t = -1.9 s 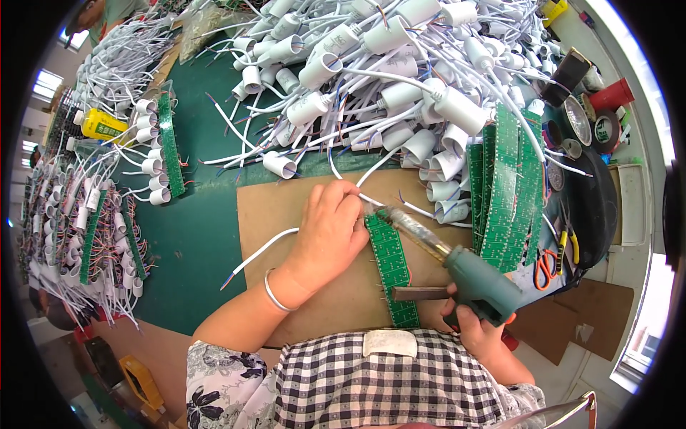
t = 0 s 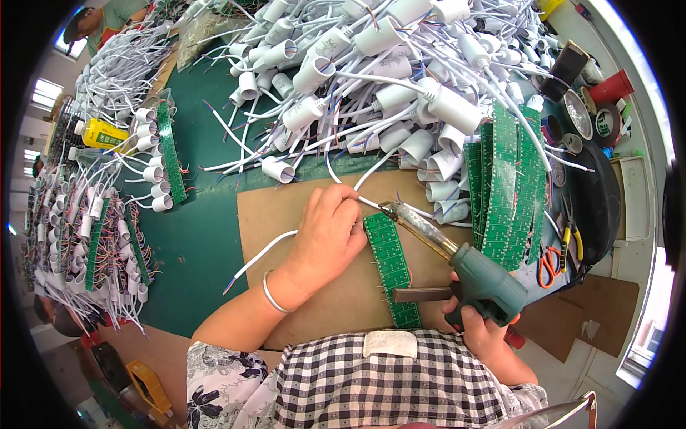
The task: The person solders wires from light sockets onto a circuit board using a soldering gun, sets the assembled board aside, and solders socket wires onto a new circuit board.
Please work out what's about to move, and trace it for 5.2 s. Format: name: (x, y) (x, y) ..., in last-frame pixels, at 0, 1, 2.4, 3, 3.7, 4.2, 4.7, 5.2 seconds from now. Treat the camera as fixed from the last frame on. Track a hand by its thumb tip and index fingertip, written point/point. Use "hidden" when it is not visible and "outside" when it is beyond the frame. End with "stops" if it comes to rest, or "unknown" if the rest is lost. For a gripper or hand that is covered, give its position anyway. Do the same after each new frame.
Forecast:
green soldering gun: (480, 279) hidden (470, 287) (466, 285) (472, 285) (463, 283) (464, 284) (479, 282)

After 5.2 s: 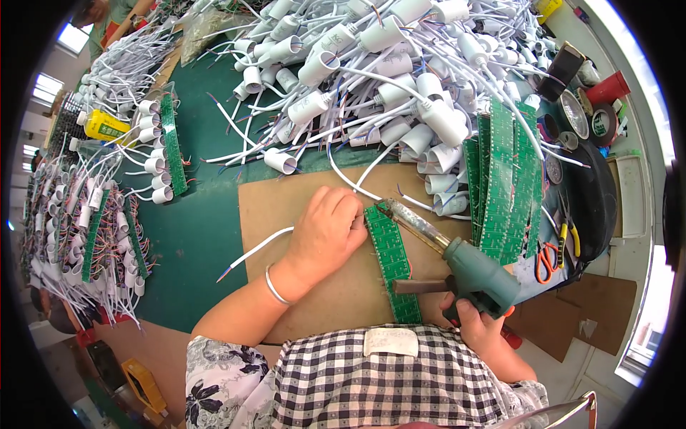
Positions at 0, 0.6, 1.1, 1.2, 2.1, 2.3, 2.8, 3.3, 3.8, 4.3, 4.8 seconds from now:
green soldering gun: (477, 273) (524, 319) (554, 315) (559, 305) (503, 285) (498, 276) (489, 286) (475, 283) (468, 283) (487, 279) (484, 279)
white light socket with cable: (285, 231) (284, 221) (340, 209) (344, 211) (346, 200) stops
white light socket with cable: hidden hidden hidden hidden (332, 244) (342, 241) (348, 226) stops
left hand: (354, 218)/(353, 212) (354, 201)/(348, 196) (347, 202)/(343, 197) (354, 207)/(352, 198) (352, 255)/(353, 248) (353, 241)/(352, 238) (353, 229)/(350, 227) (357, 227)/(353, 224) stops
right hand: (454, 305)/(457, 274) (495, 341)/(511, 309) (528, 337)/(533, 296) (535, 331)/(538, 285) (485, 312)/(482, 272) (480, 306)/(477, 267) (465, 313)/(468, 278) (457, 307)/(461, 274) (448, 310)/(451, 291) (468, 310)/(470, 270) (465, 308)/(468, 270)

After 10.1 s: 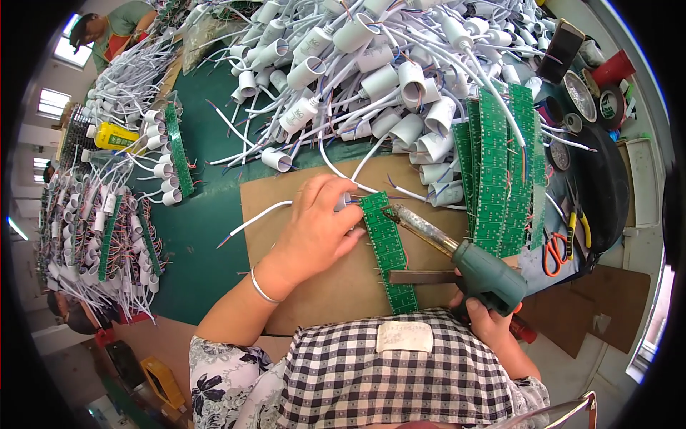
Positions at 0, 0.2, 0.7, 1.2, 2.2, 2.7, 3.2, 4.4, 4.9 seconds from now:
green soldering gun: (486, 273) (485, 274) (485, 272) (488, 272) (476, 277) (469, 278) (475, 282) (502, 280) (518, 278)
white light socket with cable: (343, 228) (337, 224) (314, 221) (292, 219) (292, 231) (293, 232) (292, 232) (341, 216) (345, 208)
left hand: (352, 227)/(356, 214) (351, 227)/(353, 221) (359, 222)/(360, 215) (351, 224)/(352, 216) (354, 220)/(351, 217) (354, 222)/(352, 218) (355, 221)/(354, 217) (336, 238)/(336, 221) (300, 220)/(313, 208)
right hand: (467, 304)/(468, 267) (467, 304)/(469, 268) (467, 300)/(470, 264) (468, 300)/(474, 263) (457, 303)/(459, 273) (451, 303)/(455, 276) (449, 305)/(453, 287) (478, 311)/(480, 273) (492, 303)/(493, 270)

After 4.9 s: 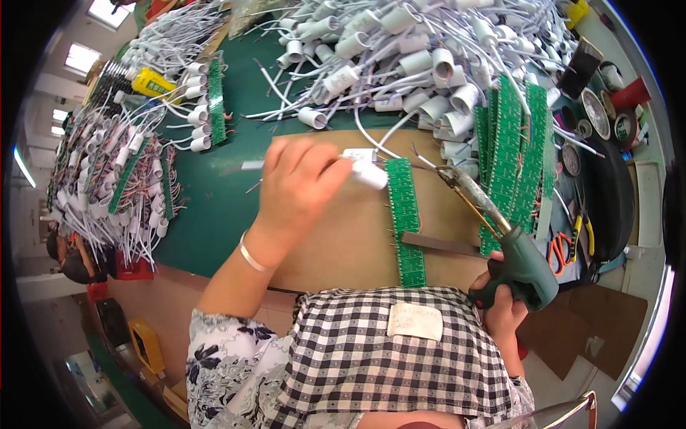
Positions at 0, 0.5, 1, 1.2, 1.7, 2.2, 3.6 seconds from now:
green soldering gun: (523, 263) (525, 259) (501, 261) (499, 261) (485, 272) (478, 272) (488, 270)
white light socket with cable: (312, 118) (315, 118) (363, 222) (300, 216) (309, 217) stops
left hand: (325, 173)/(340, 162) (312, 131)/(318, 113) (367, 231)/(368, 217) (375, 210)/(372, 202) (376, 199)/(373, 198) stops
right hand: (497, 284)/(499, 253) (503, 281)/(501, 248) (479, 287)/(484, 250) (475, 287)/(483, 252) (465, 293)/(471, 266) (455, 292)/(461, 274) (460, 289)/(471, 263)

